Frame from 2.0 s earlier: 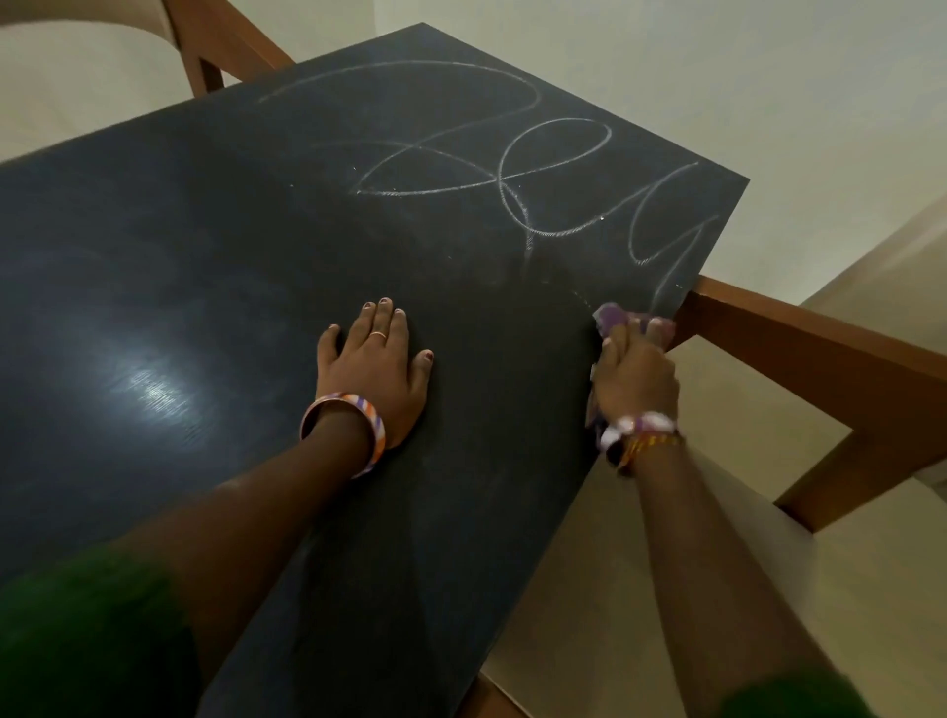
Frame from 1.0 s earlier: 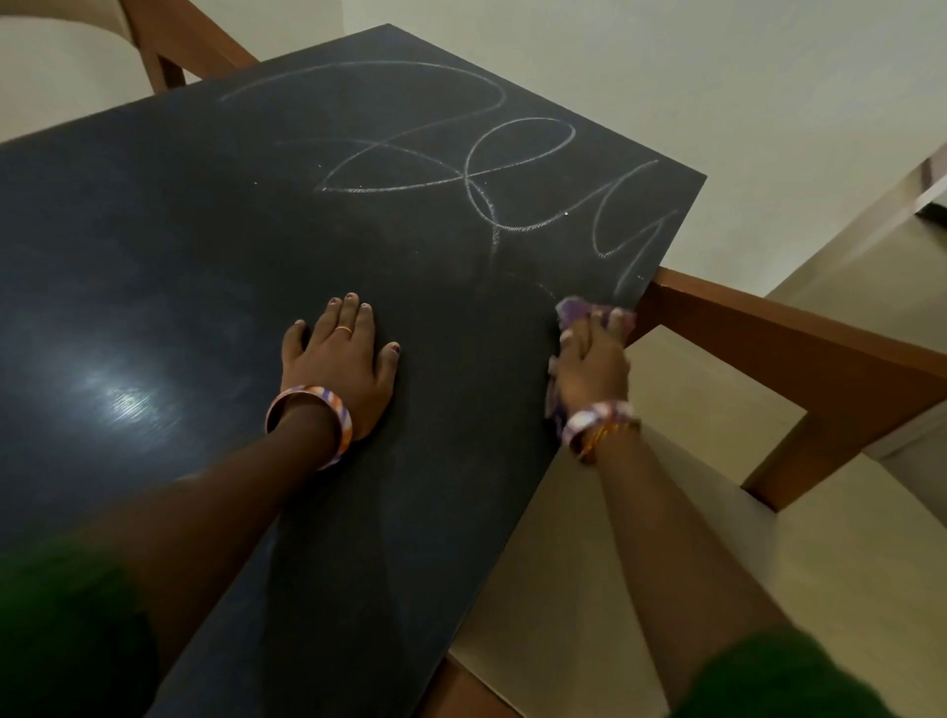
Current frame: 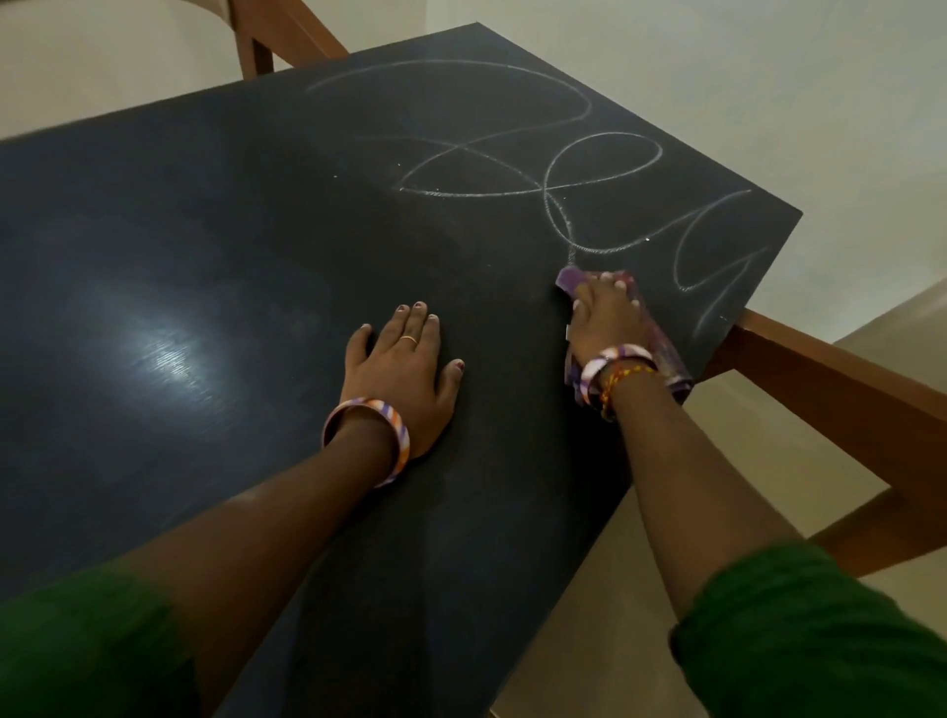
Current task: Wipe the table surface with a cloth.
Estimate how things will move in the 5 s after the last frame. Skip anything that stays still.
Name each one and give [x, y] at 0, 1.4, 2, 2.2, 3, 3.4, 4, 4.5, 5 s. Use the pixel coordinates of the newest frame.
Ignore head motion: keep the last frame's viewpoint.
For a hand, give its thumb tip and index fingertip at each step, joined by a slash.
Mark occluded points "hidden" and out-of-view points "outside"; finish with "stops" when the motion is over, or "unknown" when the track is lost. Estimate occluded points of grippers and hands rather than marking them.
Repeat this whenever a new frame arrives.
folded purple patterned cloth: [624, 329] [548, 314] [539, 424] [543, 490] outside outside outside outside outside
left hand: [457, 353]/[432, 301] [459, 352]/[434, 301] [440, 386]/[432, 328] [432, 499]/[415, 430] outside outside outside outside outside/[935, 279]
right hand: [582, 304]/[590, 278] [506, 291]/[511, 258] [481, 413]/[477, 354] [495, 513]/[468, 446] outside outside outside outside outside

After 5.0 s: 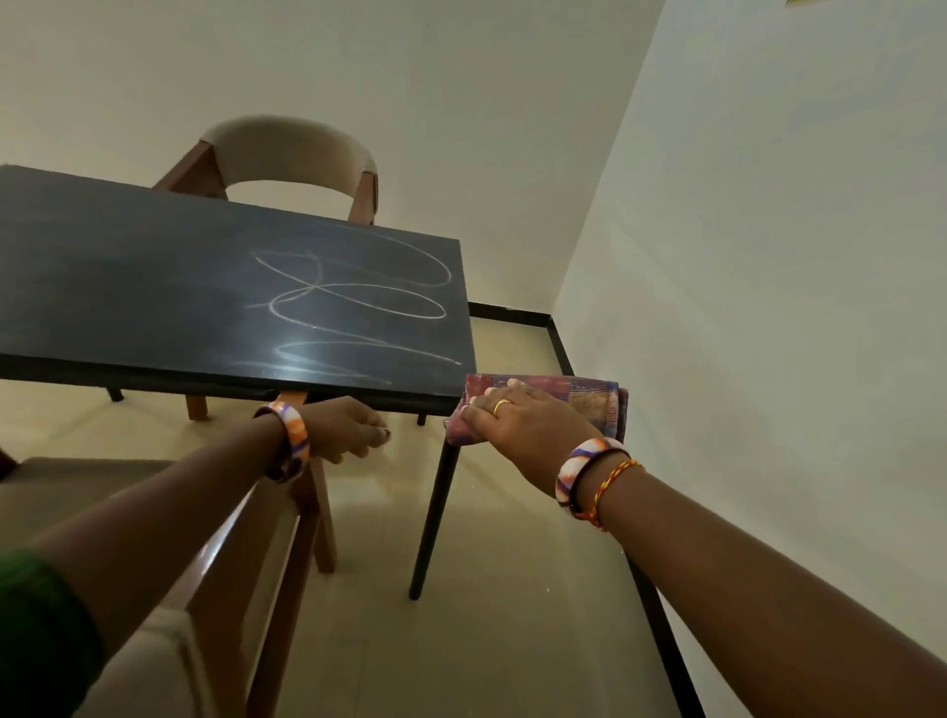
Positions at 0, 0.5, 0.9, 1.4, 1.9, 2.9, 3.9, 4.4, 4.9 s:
folded purple patterned cloth: [545, 406] [614, 342] [560, 324] [460, 307] [451, 325] [463, 313] [461, 323] [465, 338] [458, 291]
left hand: [394, 433]/[395, 435] [474, 368]/[470, 397] [433, 384]/[434, 397] [428, 381]/[448, 386] [474, 378]/[421, 374] [465, 393]/[416, 383] [467, 391]/[415, 378] stops
right hand: [495, 429]/[454, 392] [588, 359]/[556, 341] [548, 340]/[520, 334] [452, 331]/[430, 331] [447, 326]/[419, 313] [458, 320]/[434, 307] [479, 344]/[439, 314] [477, 353]/[448, 336] [471, 311]/[441, 273]

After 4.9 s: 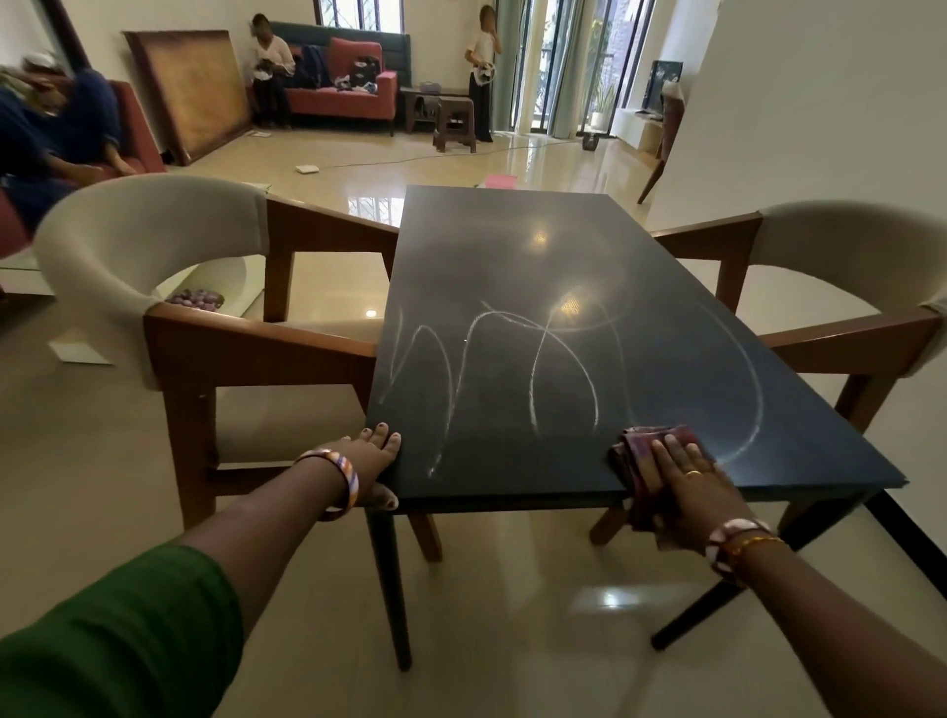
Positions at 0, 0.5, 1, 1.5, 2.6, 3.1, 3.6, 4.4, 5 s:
folded purple patterned cloth: [663, 477] [490, 482] [529, 470] [675, 474] [510, 460] [630, 437] [675, 434] [640, 416] [655, 411]
left hand: [397, 497]/[401, 428] [397, 499]/[402, 436] [398, 502]/[391, 451] [401, 464]/[406, 443] [401, 488]/[406, 448] [398, 497]/[397, 461] [398, 501]/[397, 455] [399, 498]/[399, 437] [399, 500]/[404, 441]
right hand: [647, 519]/[663, 429] [498, 516]/[489, 431] [522, 541]/[503, 464] [656, 510]/[667, 433] [473, 461]/[460, 421] [590, 421]/[582, 411] [655, 426]/[656, 411] [624, 406]/[617, 393] [640, 409]/[629, 386]

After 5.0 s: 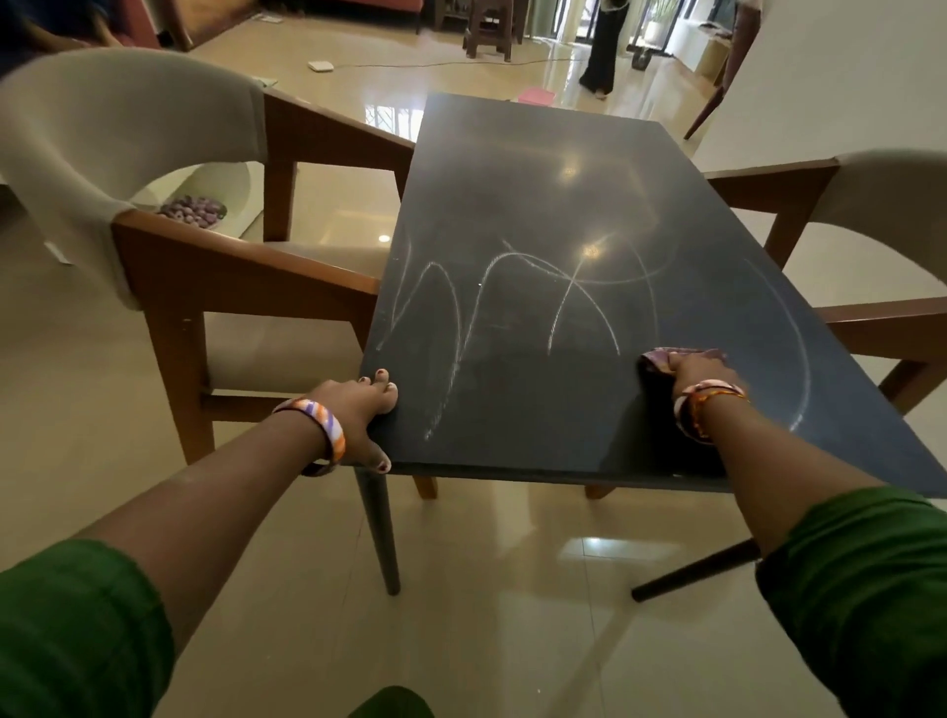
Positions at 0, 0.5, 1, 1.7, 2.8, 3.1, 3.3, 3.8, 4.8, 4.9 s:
folded purple patterned cloth: [685, 388] [571, 377] [518, 374] [544, 371] [672, 448] [485, 441] [469, 457] [471, 406] [472, 309] [473, 311]
left hand: [389, 462]/[399, 396] [398, 437]/[404, 401] [402, 439]/[405, 397] [399, 440]/[401, 398] [384, 447]/[348, 363] [383, 418]/[341, 400] [349, 380]/[350, 416] [355, 366]/[361, 406] stops
right hand: [669, 383]/[659, 356] [557, 366]/[547, 338] [487, 380]/[479, 352] [503, 372]/[492, 343] [665, 463]/[641, 403] [459, 454]/[427, 404] [445, 466]/[401, 425] [451, 416]/[416, 376] [446, 304]/[453, 290] [454, 321]/[441, 296]

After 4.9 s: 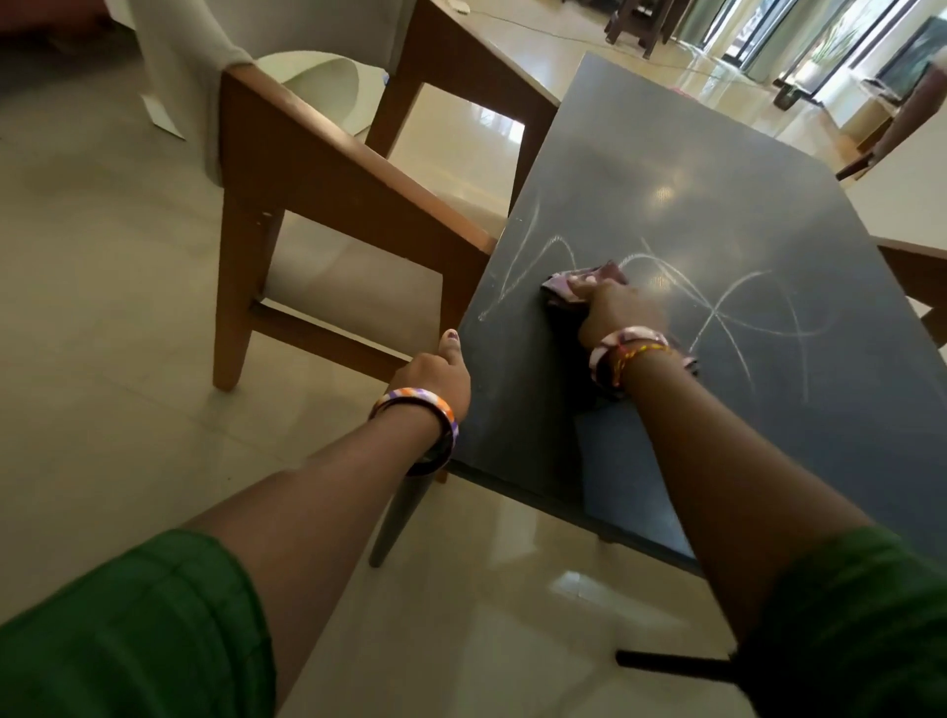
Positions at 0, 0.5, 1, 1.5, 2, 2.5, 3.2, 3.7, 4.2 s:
folded purple patterned cloth: [604, 311] [588, 342] [587, 257] [559, 215] [540, 246] [551, 283] [559, 286] [513, 328] [680, 428]
left hand: [452, 332]/[441, 380] [456, 320]/[443, 377] [467, 286]/[459, 342] [465, 288]/[463, 346] [462, 290]/[468, 345] [464, 290]/[464, 345] [464, 297]/[457, 323] [418, 375]/[415, 378] [408, 378]/[424, 393]
right hand: [579, 316]/[569, 281] [523, 322]/[531, 294] [528, 240]/[541, 215] [517, 187]/[525, 174] [496, 211]/[496, 195] [507, 255]/[508, 220] [511, 250]/[511, 220] [456, 306]/[453, 270] [636, 371]/[652, 340]

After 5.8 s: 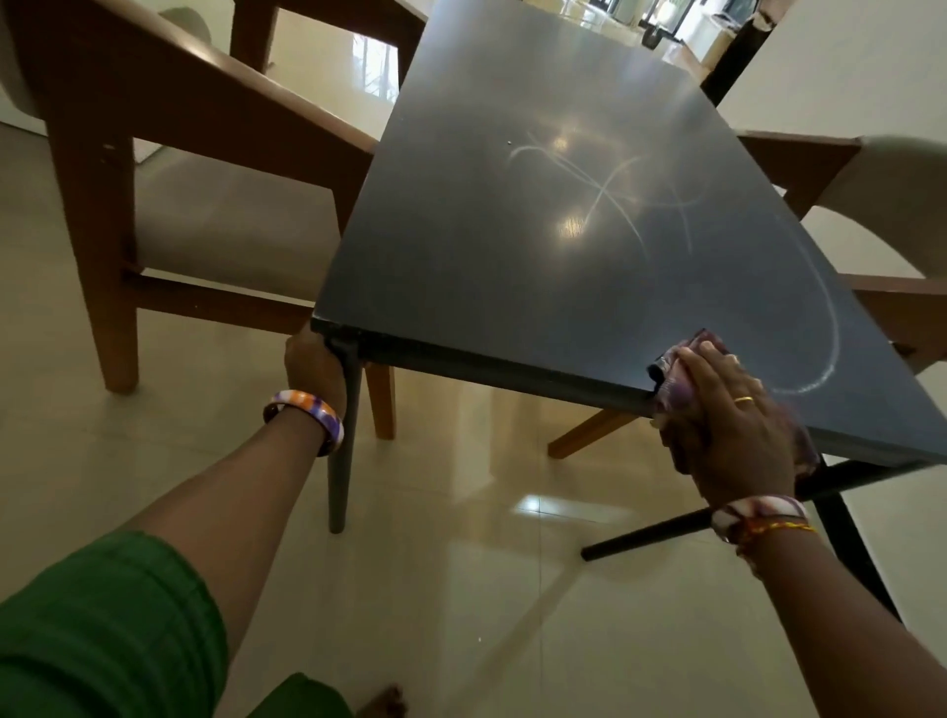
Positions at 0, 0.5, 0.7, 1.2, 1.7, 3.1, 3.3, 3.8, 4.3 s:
folded purple patterned cloth: hidden hidden hidden [750, 433] [673, 389] [878, 404] [784, 391] [908, 405] [832, 337]

